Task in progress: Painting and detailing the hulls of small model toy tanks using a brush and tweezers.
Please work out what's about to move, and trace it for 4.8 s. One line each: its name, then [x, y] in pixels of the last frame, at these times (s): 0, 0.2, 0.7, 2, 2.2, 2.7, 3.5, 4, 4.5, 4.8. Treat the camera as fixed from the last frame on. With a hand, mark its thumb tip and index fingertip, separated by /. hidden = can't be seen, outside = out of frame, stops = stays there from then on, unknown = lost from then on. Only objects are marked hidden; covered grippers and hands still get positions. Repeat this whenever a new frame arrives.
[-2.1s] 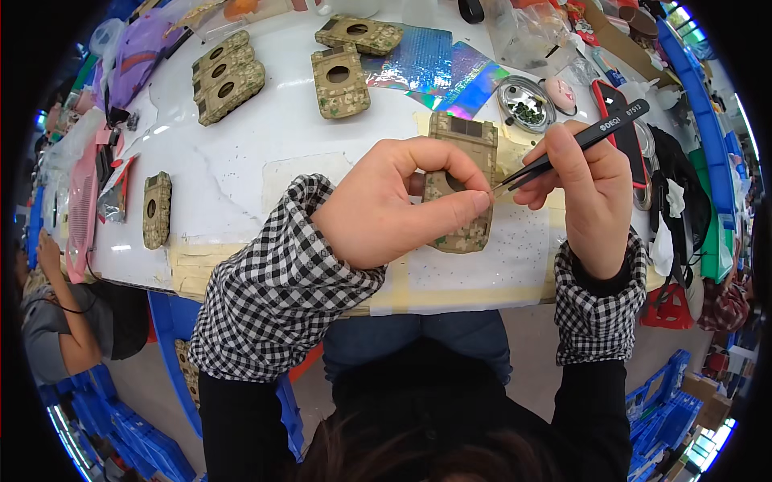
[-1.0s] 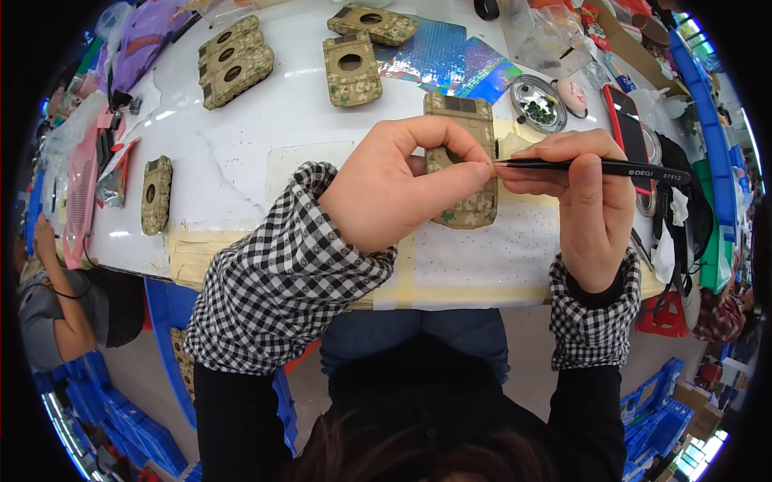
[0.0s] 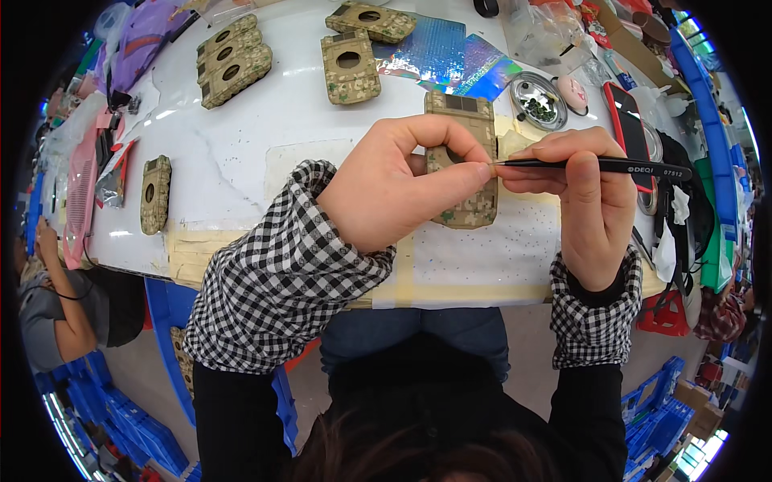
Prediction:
black tweezers: [598, 166] [599, 166] [597, 197] hidden hidden [592, 209] [594, 205] stops
left hand: [483, 175]/[479, 172] [480, 174]/[481, 173] [464, 174]/[490, 156] [466, 182]/[490, 164] [467, 187]/[491, 161] stops

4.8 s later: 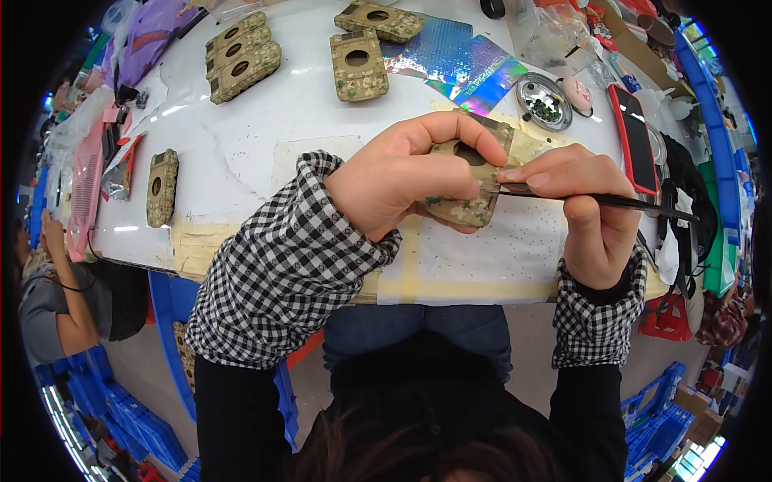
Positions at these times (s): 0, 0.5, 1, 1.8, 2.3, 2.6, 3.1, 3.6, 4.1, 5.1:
camouflage toy tank hull: [467, 169] [466, 168] [462, 162] [455, 154] [205, 189] [187, 179] [176, 179] [167, 179] [159, 178] [159, 178]
camouflage toy tank hull: [245, 72] [245, 72] [245, 72] [245, 72] [245, 72] [245, 72] [245, 72] [245, 72] [251, 82] [300, 114]
black tweezers: [597, 199] [597, 204] [595, 203] [640, 182] [641, 199] [645, 192] [644, 195] [647, 204] [641, 228] [630, 225]
right hand: [562, 204]/[534, 181] [552, 210]/[531, 184] [554, 210]/[530, 184] [667, 210]/[616, 147] [660, 222]/[618, 156] [661, 207]/[617, 146] [661, 212]/[614, 148] [648, 191]/[614, 146] [642, 206]/[610, 160] [633, 200]/[596, 163]

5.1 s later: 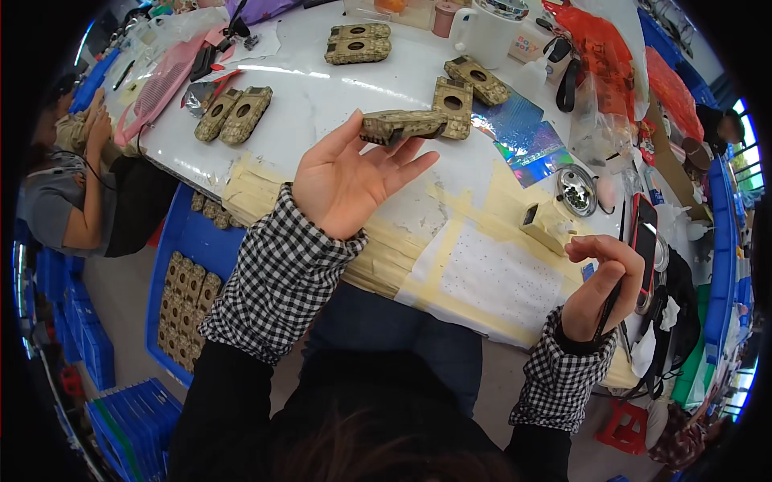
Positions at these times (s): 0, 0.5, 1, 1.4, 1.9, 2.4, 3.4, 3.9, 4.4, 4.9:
camouflage toy tank hull: [404, 125] [482, 104] [488, 140] [493, 158] [493, 162] [496, 167] [501, 177] [503, 181] [504, 183] [511, 198]
black tweezers: [614, 289] [608, 284] [606, 285] [614, 280] [594, 263] [594, 262] [600, 264] [600, 265] [602, 267] [601, 256]
left hand: [353, 113]/[398, 111] [457, 75]/[487, 91] [465, 104]/[491, 113] [474, 120]/[496, 128] [476, 124]/[499, 134] [481, 127]/[501, 137] [487, 135]/[502, 142] [489, 141]/[503, 144] [492, 145]/[502, 147] [509, 159]/[514, 160]
right hand: [619, 268]/[600, 240] [606, 258]/[594, 242] [600, 259]/[593, 248] [607, 242]/[607, 229] [574, 241]/[587, 227] [579, 236]/[590, 230] [588, 235]/[598, 233] [586, 236]/[596, 233] [592, 238]/[600, 236] [571, 230]/[580, 224]

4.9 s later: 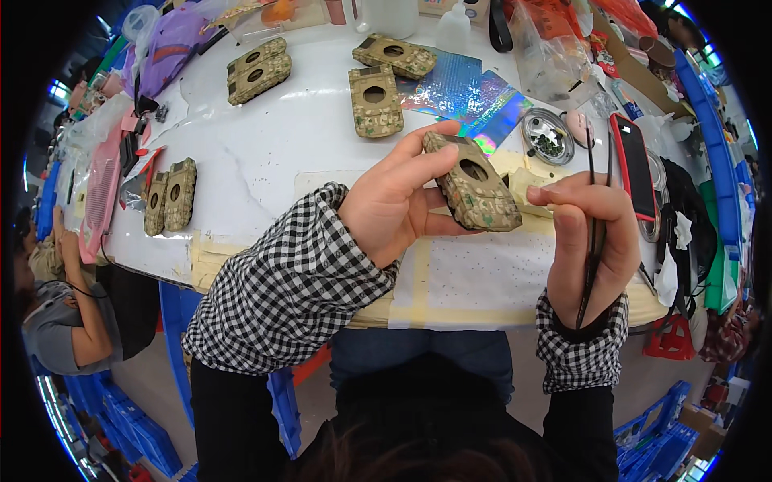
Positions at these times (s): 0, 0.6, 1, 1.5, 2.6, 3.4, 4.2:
camouflage toy tank hull: [472, 182] [476, 186] [476, 187] [475, 184] [463, 166] stops
black tweezers: [596, 229] [583, 222] [581, 223] [624, 225] [524, 284] [515, 266] [514, 266]
thin glue applicator with a wooden handle: [549, 207] [532, 203] [530, 202] [586, 201] [559, 195] stops
left hand: [452, 142]/[462, 133] [451, 147]/[470, 137] [450, 148]/[469, 138] [449, 147]/[465, 136] [431, 128]/[456, 124] stops
right hand: [551, 206]/[561, 195] [538, 198]/[544, 194] [535, 199]/[543, 193] [591, 192]/[590, 191] [488, 292]/[484, 273] [474, 271]/[470, 261] [473, 273]/[470, 265]

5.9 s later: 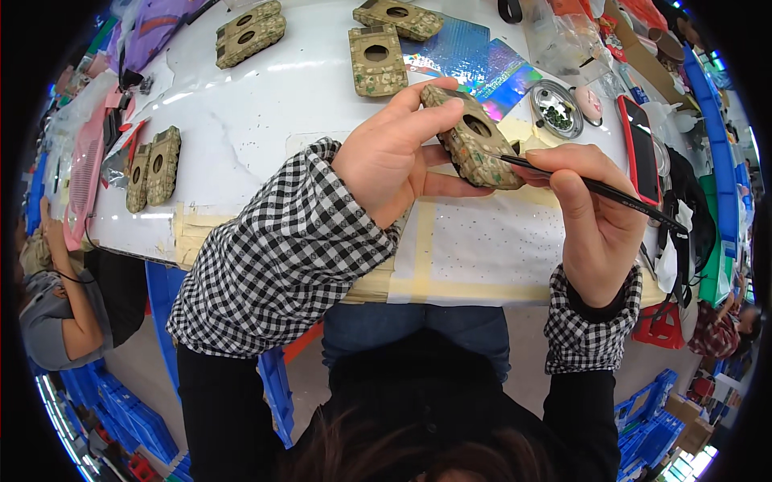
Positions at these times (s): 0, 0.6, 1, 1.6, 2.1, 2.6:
camouflage toy tank hull: [473, 139] [473, 139] [472, 140] [475, 139] [477, 142] [488, 154]
black tweezers: [591, 186] [589, 185] [588, 184] [640, 221] [618, 218] [595, 199]
thin glue applicator with a wooden handle: [572, 168] [572, 168] [572, 168] [572, 168] [572, 168] [544, 159]

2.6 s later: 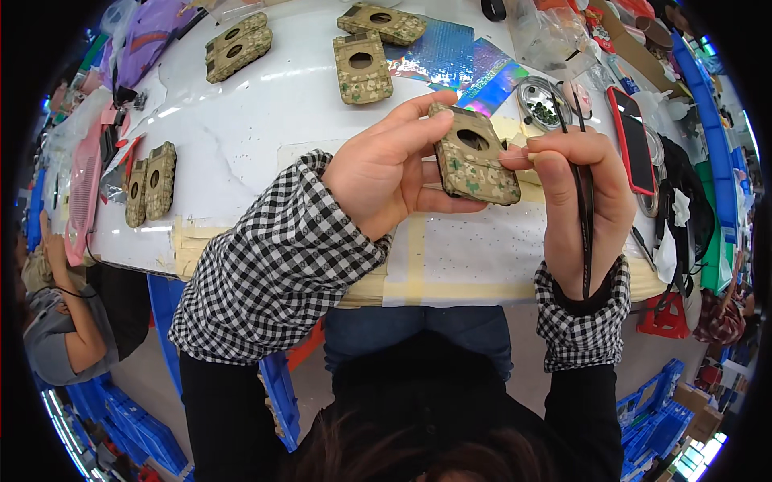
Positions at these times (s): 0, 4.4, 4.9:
camouflage toy tank hull: [474, 154] [437, 128] [438, 130]
thin glue applicator with a wooden handle: [530, 155] [559, 160] [559, 160]
left hand: [440, 106]/[460, 101] [406, 90]/[446, 87] [404, 94]/[439, 89]

